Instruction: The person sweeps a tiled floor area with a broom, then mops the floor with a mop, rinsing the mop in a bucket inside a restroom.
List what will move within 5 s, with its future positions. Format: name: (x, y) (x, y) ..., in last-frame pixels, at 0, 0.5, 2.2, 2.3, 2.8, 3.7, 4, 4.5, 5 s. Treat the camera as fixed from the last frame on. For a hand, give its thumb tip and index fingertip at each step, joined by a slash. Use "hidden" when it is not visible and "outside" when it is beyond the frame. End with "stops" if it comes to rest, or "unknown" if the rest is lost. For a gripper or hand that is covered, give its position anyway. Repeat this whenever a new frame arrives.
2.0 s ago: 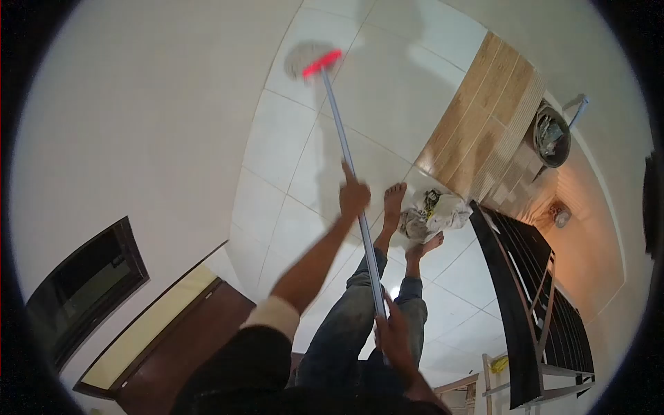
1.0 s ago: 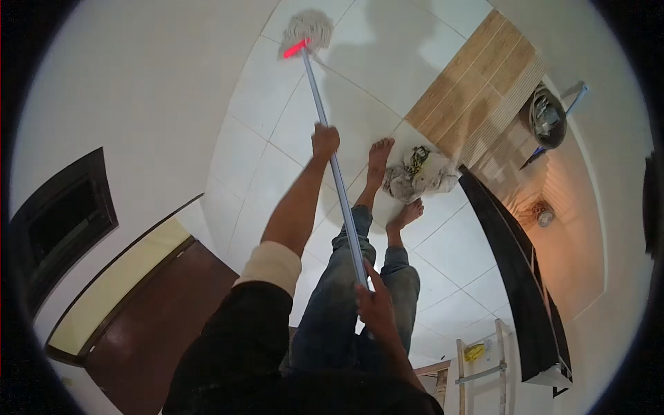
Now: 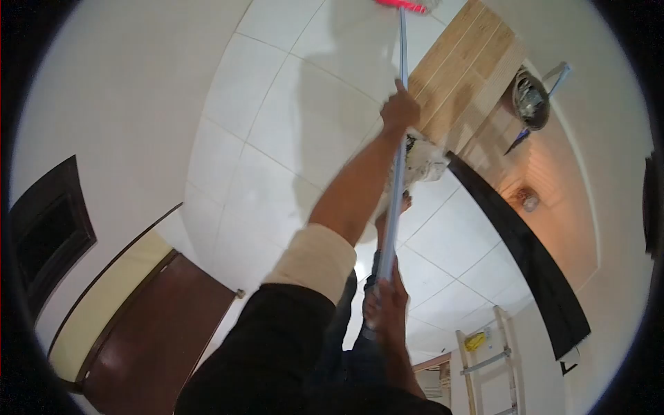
string mop with red head and blue handle: (404, 67) (329, 198) (257, 261) (267, 267) (241, 271) (353, 171) (458, 68) (290, 167) (216, 290)
left hand: (411, 106)/(392, 85) (358, 226)/(337, 214) (297, 262)/(296, 262) (310, 267)/(308, 268) (283, 261)/(288, 262) (399, 221)/(391, 219) (466, 116)/(444, 108) (338, 178)/(330, 178) (240, 281)/(244, 281)
right hand: (383, 287)/(394, 265) (420, 369)/(425, 349) (331, 326)/(321, 307) (350, 344)/(339, 323) (294, 383)/(303, 354) (454, 410)/(462, 375) (489, 317)/(490, 287) (412, 340)/(411, 312) (250, 319)/(247, 304)

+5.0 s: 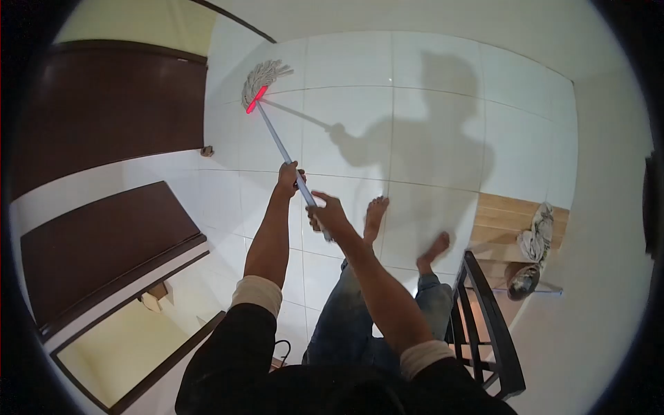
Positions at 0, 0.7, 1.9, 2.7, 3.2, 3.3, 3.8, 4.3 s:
string mop with red head and blue handle: (278, 142) (489, 150) (289, 195) (294, 187) (215, 143) (229, 149) (301, 200) (329, 211)
left hand: (294, 160)/(295, 163) (490, 192)/(482, 186) (325, 214)/(312, 209) (328, 224)/(318, 221) (241, 156)/(230, 154) (265, 167)/(255, 167) (340, 250)/(326, 246) (348, 232)/(335, 223)
right hand: (307, 209)/(310, 192) (482, 291)/(488, 273) (350, 310)/(355, 295) (352, 313)/(357, 296) (238, 181)/(236, 169) (260, 206)/(262, 192) (349, 330)/(358, 314) (360, 353)/(367, 340)

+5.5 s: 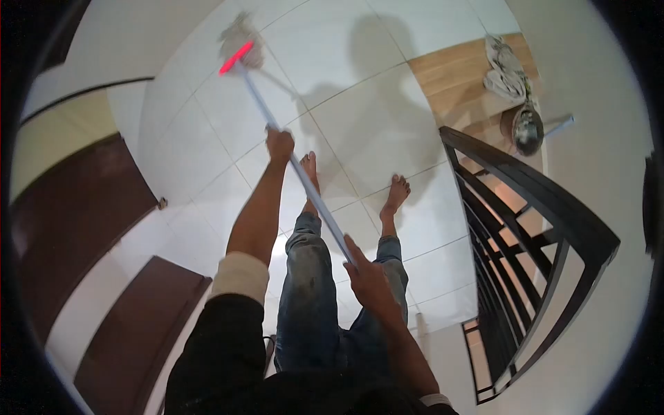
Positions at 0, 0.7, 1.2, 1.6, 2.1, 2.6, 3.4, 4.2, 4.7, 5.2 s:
string mop with red head and blue handle: (264, 109) (424, 114) (395, 153) (230, 131) (237, 279) (229, 287) (287, 334) (298, 358) (295, 360) (284, 298)
left hand: (285, 131)/(276, 126) (424, 155)/(410, 145) (427, 206)/(407, 187) (284, 137)/(265, 133) (282, 277)/(274, 278) (264, 266)/(261, 267) (305, 345)/(310, 339) (299, 350)/(304, 349) (298, 344)/(304, 350) (279, 277)/(292, 283)
right hand: (352, 266)/(354, 238) (447, 306)/(452, 285) (455, 348)/(459, 329) (314, 239)/(301, 210) (304, 345)/(292, 325) (292, 342)/(280, 324) (335, 396)/(335, 381) (300, 371)/(299, 364) (298, 354)/(298, 350) (247, 350)/(240, 334)

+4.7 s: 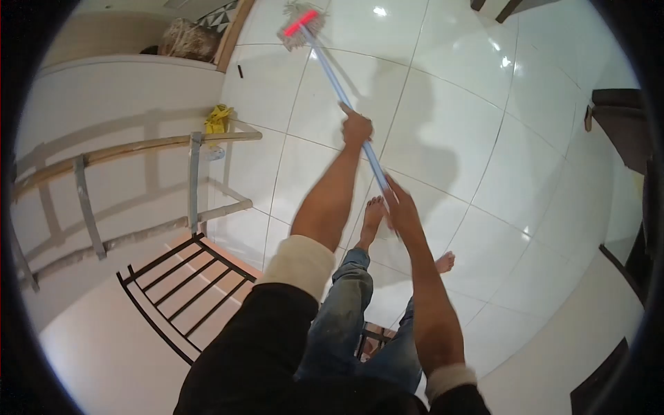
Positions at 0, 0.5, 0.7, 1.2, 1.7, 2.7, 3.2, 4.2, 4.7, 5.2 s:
string mop with red head and blue handle: (335, 83) (470, 271) (464, 250) (244, 90) (228, 58) (294, 16) (326, 108) outside (436, 153) (442, 268)
left hand: (367, 120)/(336, 103) (485, 334)/(471, 316) (491, 313)/(471, 296) (285, 120)/(271, 117) (259, 83)/(245, 80) (321, 64)/(307, 51) (315, 212)/(308, 187) (358, 49)/(344, 22) (426, 210)/(412, 188) (421, 337)/(414, 324)
right hand: (388, 188)/(386, 174) (490, 413)/(498, 402) (501, 399)/(507, 386) (288, 211)/(296, 181) (243, 120)/(255, 105) (286, 111)/(305, 104) (282, 310)/(298, 300) (338, 70)/(350, 64) (399, 330)/(402, 323) outside

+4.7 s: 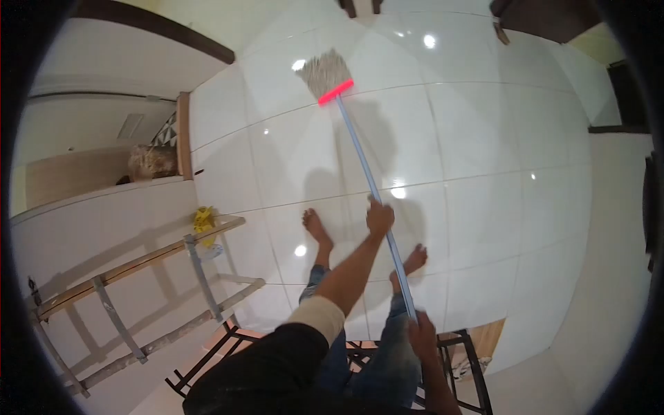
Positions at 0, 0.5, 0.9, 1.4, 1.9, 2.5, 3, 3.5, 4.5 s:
string mop with red head and blue handle: (361, 156) (436, 248) (433, 155) (412, 62) (436, 265) (523, 156) (507, 257) (625, 301) (163, 205)
left hand: (387, 206)/(367, 196) (453, 320)/(440, 311) (372, 266)/(365, 253) (262, 275)/(259, 267) (297, 285)/(294, 274) (454, 252)/(446, 246) (501, 323)/(496, 300) (626, 295)/(617, 296) (179, 302)/(185, 302)
right hand: (413, 320)/(414, 313) outside (431, 301)/(441, 284) (411, 140)/(421, 119) (403, 410)/(412, 398) (514, 270)/(523, 255) (482, 405)/(490, 391) (567, 286)/(582, 264) (167, 228)/(176, 226)

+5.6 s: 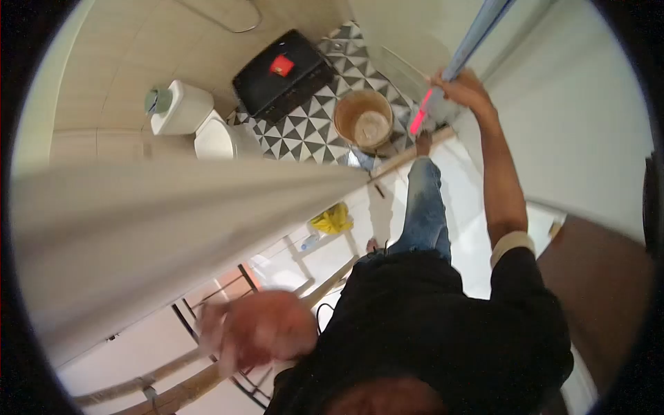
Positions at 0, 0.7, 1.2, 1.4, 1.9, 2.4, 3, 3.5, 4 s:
string mop with red head and blue handle: (451, 73) outside outside outside (149, 89) (204, 121) (242, 125) stops
red water dipper: (281, 65) (281, 65) (281, 65) (281, 65) (281, 65) (281, 65) (288, 66) (275, 59) (256, 82)
left hand: (262, 298)/(231, 311) (95, 156)/(63, 181) (75, 158)/(74, 168) (188, 9)/(169, 16) (200, 108)/(196, 117) (220, 128)/(225, 130) (239, 125)/(246, 122) stops
right hand: (430, 77)/(440, 82) outside outside outside (130, 96)/(138, 96) (185, 100)/(177, 108) (282, 65)/(278, 68) (282, 57)/(281, 54) (262, 77)/(263, 74)

